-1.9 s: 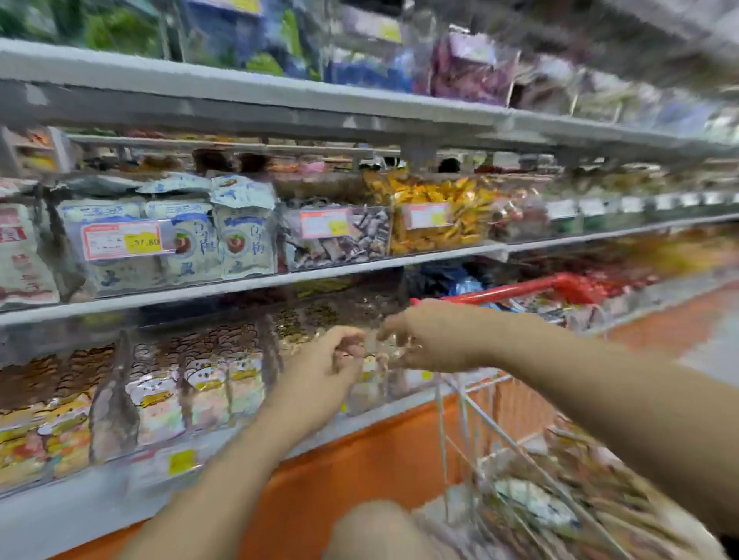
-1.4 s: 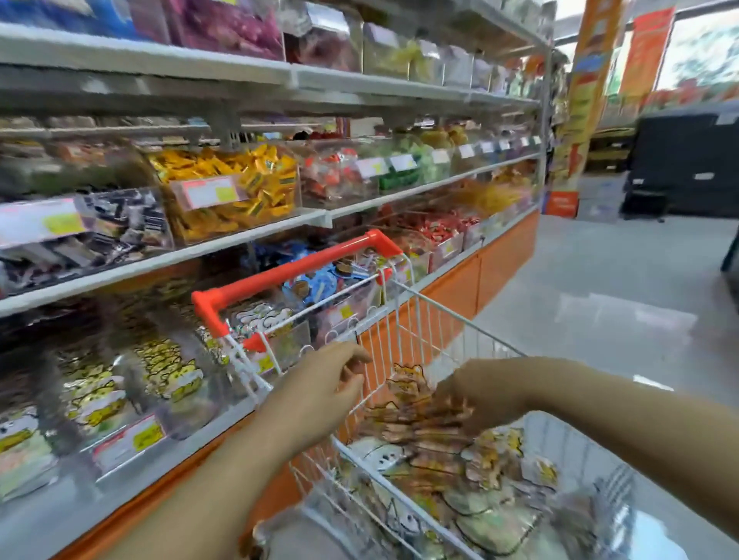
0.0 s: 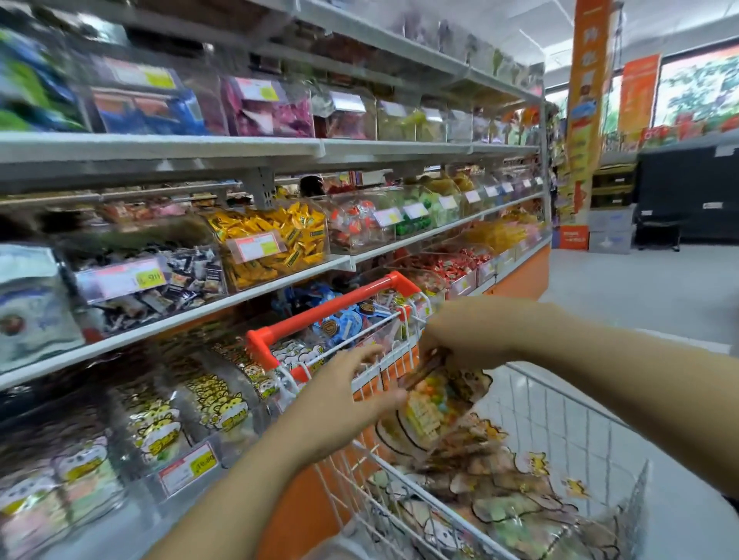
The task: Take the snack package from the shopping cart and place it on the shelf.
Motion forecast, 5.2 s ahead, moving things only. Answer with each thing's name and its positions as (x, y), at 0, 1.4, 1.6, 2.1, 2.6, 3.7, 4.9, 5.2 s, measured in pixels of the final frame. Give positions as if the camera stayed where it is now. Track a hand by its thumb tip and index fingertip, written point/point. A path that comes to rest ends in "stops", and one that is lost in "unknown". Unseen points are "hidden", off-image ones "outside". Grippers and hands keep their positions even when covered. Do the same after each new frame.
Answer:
bunch of yellow fox candy packets: (431, 402) outside outside outside outside outside outside outside
left hand: (409, 390)/(393, 342) outside outside outside outside outside outside outside
right hand: (450, 354)/(428, 363) (7, 541)/(22, 529) (50, 498)/(44, 487) (12, 543)/(11, 515) outside outside outside outside

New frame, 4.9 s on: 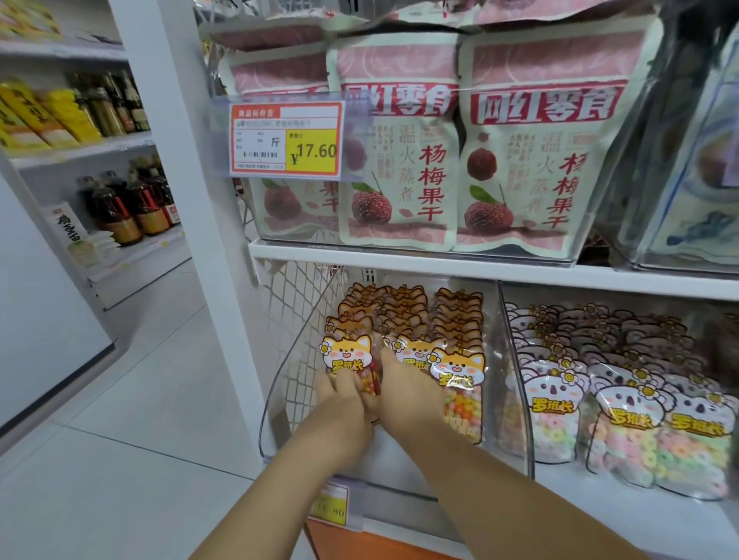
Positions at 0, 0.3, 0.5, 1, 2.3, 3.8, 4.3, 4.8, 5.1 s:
left hand: (364, 417)/(358, 388) (357, 426)/(359, 407) (375, 405)/(391, 374) (363, 409)/(389, 388) (363, 406)/(410, 380) (369, 402)/(411, 388) (365, 402)/(389, 384) (356, 419)/(370, 410) (362, 430)/(368, 397)
right hand: (365, 388)/(380, 357) (405, 409)/(401, 393) (433, 441)/(414, 421) (435, 422)/(427, 417) (436, 446)/(398, 388) (440, 449)/(436, 420) (417, 416)/(410, 392) (410, 405)/(423, 333) (412, 414)/(416, 341)

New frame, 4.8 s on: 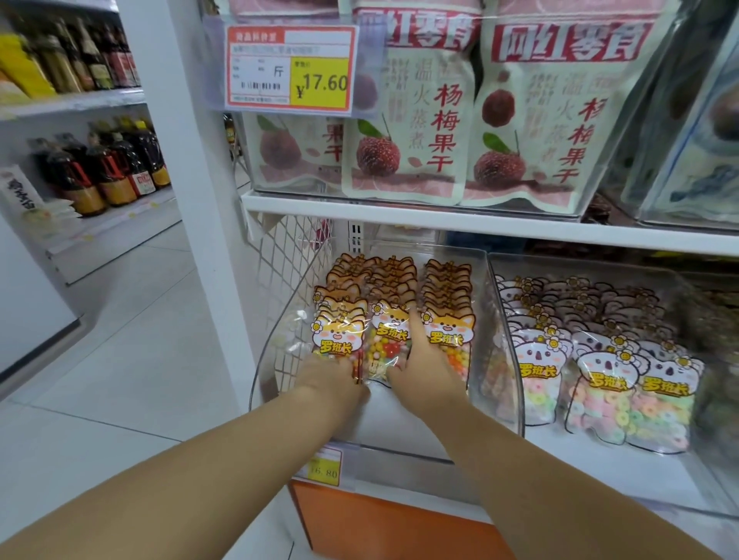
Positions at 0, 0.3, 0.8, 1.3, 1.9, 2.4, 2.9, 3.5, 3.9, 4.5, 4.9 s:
left hand: (345, 388)/(358, 380) (351, 398)/(356, 367) (366, 428)/(366, 380) (364, 402)/(363, 392) outside unknown
right hand: (398, 373)/(412, 304) (400, 382)/(405, 312) (406, 359)/(417, 329) (413, 383)/(403, 348) outside unknown

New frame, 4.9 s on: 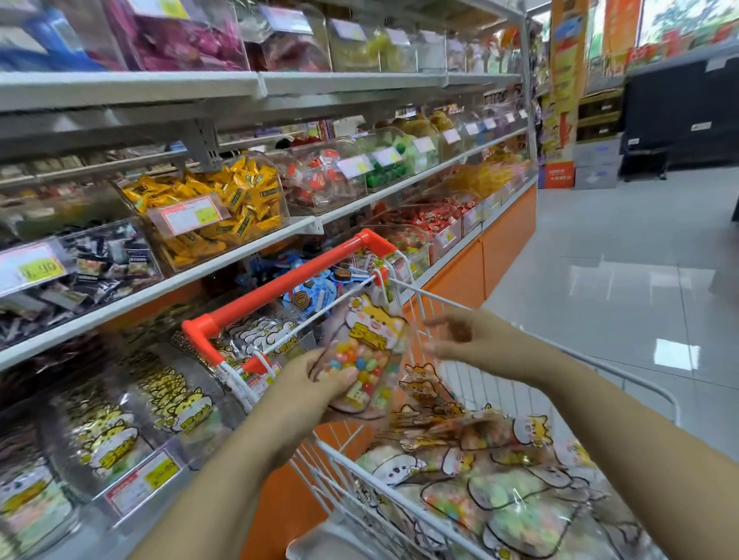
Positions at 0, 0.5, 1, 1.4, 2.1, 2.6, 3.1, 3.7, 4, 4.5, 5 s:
bunch of yellow fox candy packets: (360, 356) (336, 361) (400, 389) (401, 382) (346, 355) (109, 475) outside outside outside outside outside
left hand: (357, 372)/(360, 364) (322, 369)/(334, 366) (356, 371)/(369, 361) (392, 374)/(369, 341) (341, 348)/(310, 330) (98, 455)/(96, 428) outside outside outside outside outside
right hand: (419, 355)/(417, 329) (482, 401)/(485, 406) (413, 346)/(422, 347) (442, 322)/(443, 324) (452, 388)/(453, 378) (153, 423)/(159, 349) outside outside outside outside outside

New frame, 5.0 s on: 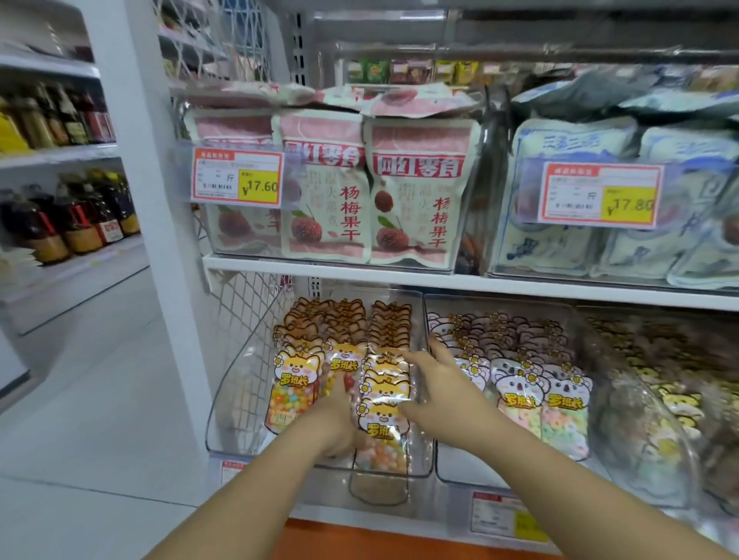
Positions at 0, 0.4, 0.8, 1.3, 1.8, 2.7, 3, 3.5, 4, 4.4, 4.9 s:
bunch of yellow fox candy packets: hidden hidden hidden hidden outside hidden hidden outside (627, 521) (609, 522) (336, 404)
left hand: (372, 440)/(341, 367) (490, 433)/(499, 387) outside unknown
right hand: (398, 405)/(400, 347) (497, 437)/(483, 412) outside unknown

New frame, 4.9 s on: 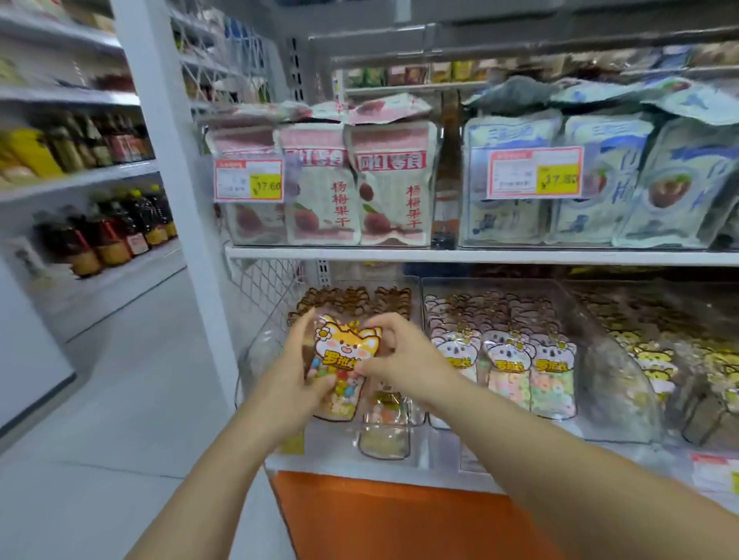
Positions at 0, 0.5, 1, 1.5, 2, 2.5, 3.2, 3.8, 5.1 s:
bunch of yellow fox candy packets: (339, 367) (336, 384) (341, 386) (341, 376) (340, 382) (345, 387) (346, 389) (341, 384) (335, 383)
left hand: (333, 380)/(326, 309) (330, 390)/(323, 368) (325, 395)/(331, 366) (330, 405)/(317, 399) (331, 406)/(320, 400) (340, 388)/(314, 402) (341, 397)/(318, 408) (341, 395)/(316, 358) (325, 396)/(310, 355)
right hand: (356, 376)/(363, 336) (351, 370)/(342, 345) (343, 378)/(351, 344) (343, 368)/(352, 320) (329, 356)/(350, 335) (361, 337)/(357, 336) (367, 409)/(342, 388) (364, 402)/(324, 371) (384, 399)/(346, 374)

